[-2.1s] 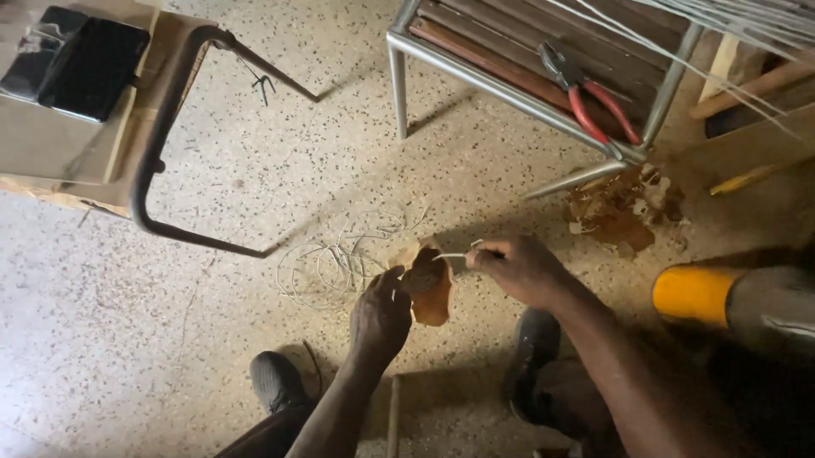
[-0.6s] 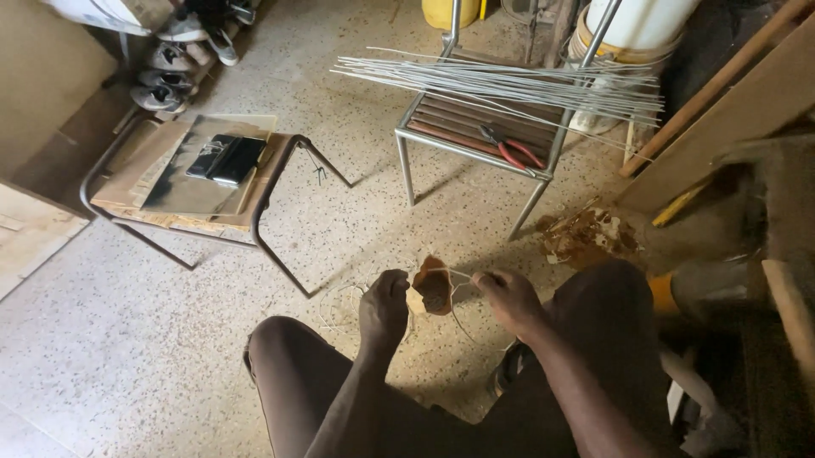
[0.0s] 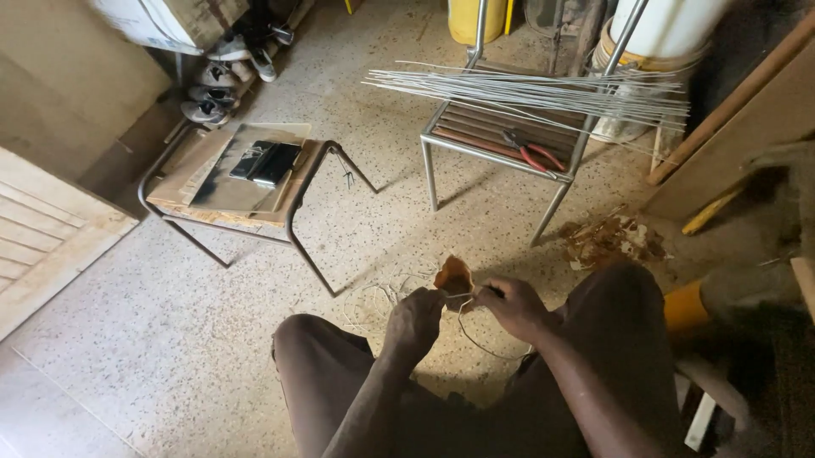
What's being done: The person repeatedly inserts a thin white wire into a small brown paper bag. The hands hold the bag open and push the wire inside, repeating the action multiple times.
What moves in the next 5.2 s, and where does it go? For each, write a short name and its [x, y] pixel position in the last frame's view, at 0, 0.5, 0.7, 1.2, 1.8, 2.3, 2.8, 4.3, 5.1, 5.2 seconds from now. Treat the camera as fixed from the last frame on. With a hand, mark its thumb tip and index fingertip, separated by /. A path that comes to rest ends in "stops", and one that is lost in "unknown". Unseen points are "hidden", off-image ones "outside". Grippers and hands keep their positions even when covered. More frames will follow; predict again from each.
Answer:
small brown paper bag: [453, 282] [453, 282] [453, 282] [453, 282] [453, 282] [453, 282] [453, 282] [440, 328] [452, 331] [452, 331]
thin white wire: [458, 298] [453, 304] [450, 293] [448, 283] [446, 268] [447, 269] [446, 288] [425, 277] [465, 304] [467, 299]
left hand: [440, 302]/[444, 303] [427, 287]/[434, 285] [420, 298]/[428, 297] [409, 281]/[414, 280] [421, 281]/[423, 274] [425, 275]/[429, 272] [424, 291]/[429, 290] [400, 293]/[403, 292] [426, 314]/[433, 314] [426, 311]/[434, 310]
right hand: [481, 288]/[479, 300] [473, 308]/[467, 309] [481, 297]/[481, 317] [477, 284]/[473, 306] [471, 280]/[464, 271] [468, 268]/[464, 270] [464, 290]/[459, 293] [445, 334]/[454, 340] [492, 295]/[502, 316] [489, 302]/[494, 303]

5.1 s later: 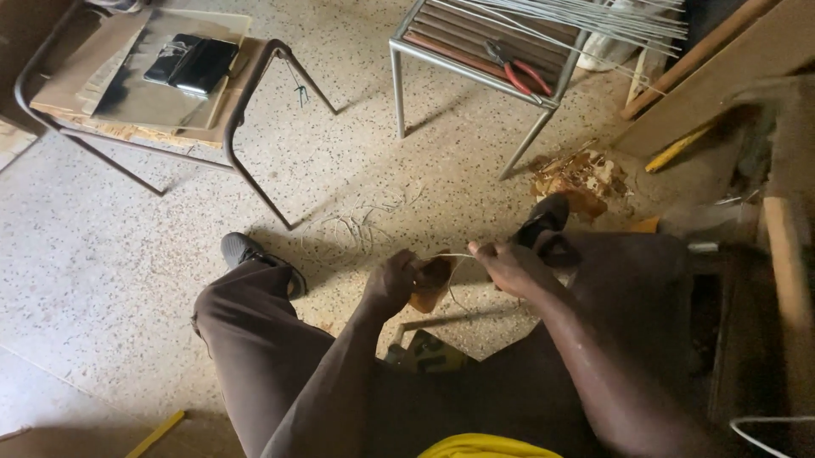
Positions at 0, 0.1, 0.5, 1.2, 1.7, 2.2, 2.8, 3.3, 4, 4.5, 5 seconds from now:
thin white wire: [453, 256] [455, 250] [454, 264] [465, 267] [463, 267] [453, 271] [462, 283] [443, 265] [450, 256] stops
left hand: [412, 266]/[420, 266] [413, 264]/[420, 262] [415, 260]/[417, 260] [427, 266]/[431, 264] [439, 271]/[446, 268] [447, 271]/[434, 268] [434, 277]/[442, 274] [417, 261]/[426, 262] [415, 269]/[419, 268] [446, 272]/[443, 273] [435, 266]/[444, 266]
right hand: [482, 246]/[491, 267] [479, 253]/[483, 254] [474, 253]/[481, 248] [476, 253]/[484, 244] [473, 265]/[476, 260] [470, 273]/[463, 266] [473, 258]/[469, 261] [463, 250]/[465, 263] [469, 251]/[468, 246] [465, 253]/[461, 254] [471, 255]/[463, 252]

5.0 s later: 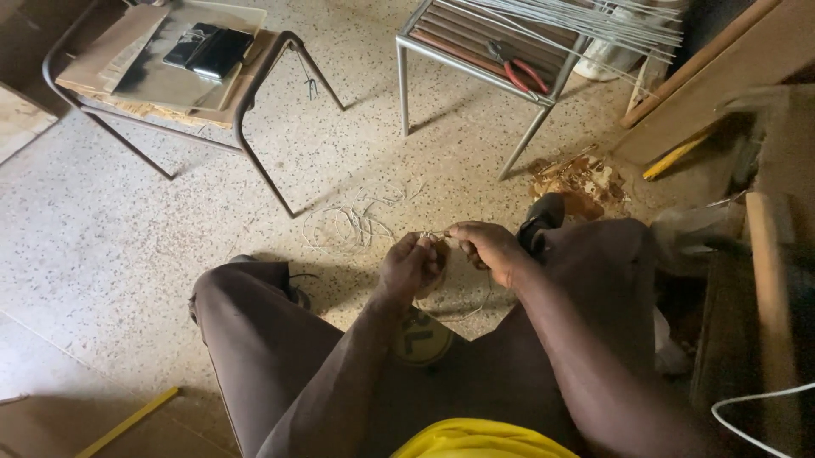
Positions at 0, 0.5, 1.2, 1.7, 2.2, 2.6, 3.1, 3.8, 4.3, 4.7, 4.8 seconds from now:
thin white wire: [437, 238] [441, 249] [430, 253] [430, 247] [429, 241] [441, 255] [431, 254] [473, 217] [464, 219] [446, 248] [443, 248]
left hand: [424, 242]/[433, 244] [436, 251]/[439, 252] [425, 268]/[421, 255] [416, 252]/[412, 239] [415, 234]/[422, 235] [426, 271]/[427, 262] [417, 233]/[425, 236] [415, 276]/[416, 273] [406, 253]/[400, 252] [441, 244]/[440, 242] [446, 251]/[439, 249]
right hand: [458, 231]/[451, 230] [449, 250]/[446, 246] [457, 232]/[456, 229] [455, 232]/[448, 234] [457, 231]/[451, 234] [456, 239]/[453, 245] [461, 227]/[455, 224] [486, 204]/[488, 205] [482, 210]/[482, 213] [467, 230]/[460, 232] [467, 226]/[460, 229]

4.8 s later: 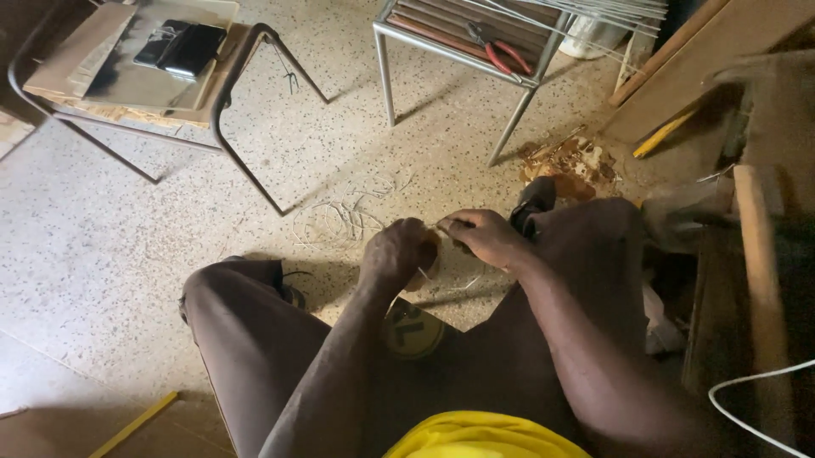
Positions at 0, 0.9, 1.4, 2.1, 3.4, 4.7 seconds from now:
thin white wire: [429, 244] [424, 249] [422, 237] [414, 219] [421, 230] [415, 237]
left hand: [432, 248]/[425, 246] [390, 226]/[398, 219] [391, 239]/[398, 237] [375, 215]/[387, 212] [400, 232]/[404, 229] [402, 231]/[410, 233]
right hand: [452, 221]/[445, 224] [440, 226]/[430, 238] [446, 228]/[437, 238] [436, 221]/[430, 222] [440, 220]/[436, 224] [428, 241]/[415, 235]

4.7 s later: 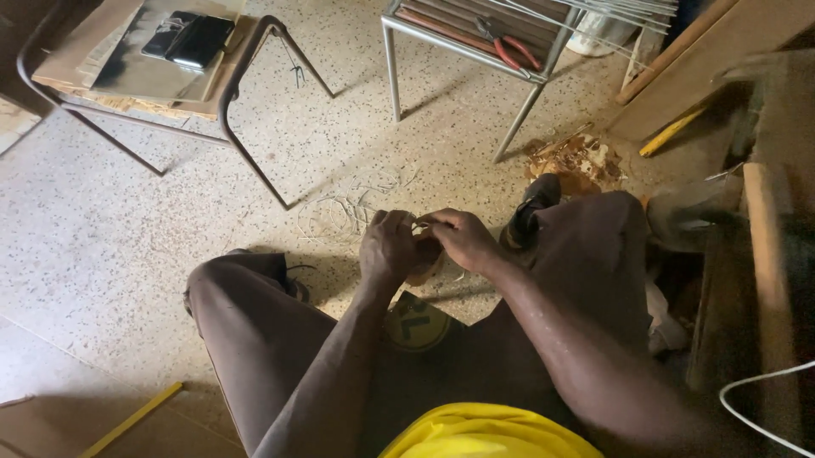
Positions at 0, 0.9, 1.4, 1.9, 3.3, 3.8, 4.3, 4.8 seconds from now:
thin white wire: [422, 225] [419, 217] [419, 212] [420, 224] [427, 222] [430, 232] [432, 235] [440, 220]
left hand: [409, 219]/[416, 222] [391, 220]/[401, 221] [390, 210]/[402, 207] [411, 231]/[419, 226] [412, 226]/[416, 228] [423, 234]/[422, 228] [408, 247]/[406, 242] [416, 241]/[416, 243]
right hand: [435, 230]/[421, 223] [435, 230]/[430, 227] [444, 206]/[437, 213] [434, 213]/[427, 216] [430, 206]/[431, 217] [443, 233]/[445, 240] [449, 231]/[444, 235] [445, 216]/[444, 227]

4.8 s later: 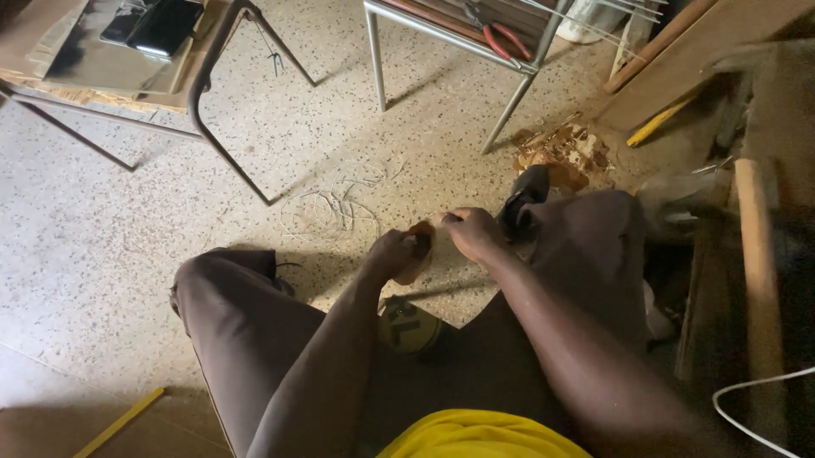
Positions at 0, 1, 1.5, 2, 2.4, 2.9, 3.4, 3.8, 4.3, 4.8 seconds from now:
thin white wire: [438, 223] [420, 226] [413, 235] [428, 237] [422, 236] [425, 236] [430, 244] [439, 231] hidden hidden
left hand: [413, 243]/[413, 244] [406, 227]/[407, 223] [405, 228]/[411, 221] [407, 232]/[410, 228] [429, 245]/[419, 240] [413, 247]/[417, 243] [412, 254]/[415, 248] [436, 253]/[424, 241] [391, 240]/[381, 235] [342, 195]/[339, 182]
right hand: [444, 219]/[443, 230] [445, 227]/[439, 241] [415, 243]/[415, 251] [438, 237]/[435, 241] [429, 237]/[426, 233] [444, 250]/[431, 248] [445, 246]/[443, 254] [446, 229]/[446, 223] [443, 209]/[446, 207] [409, 199]/[410, 208]

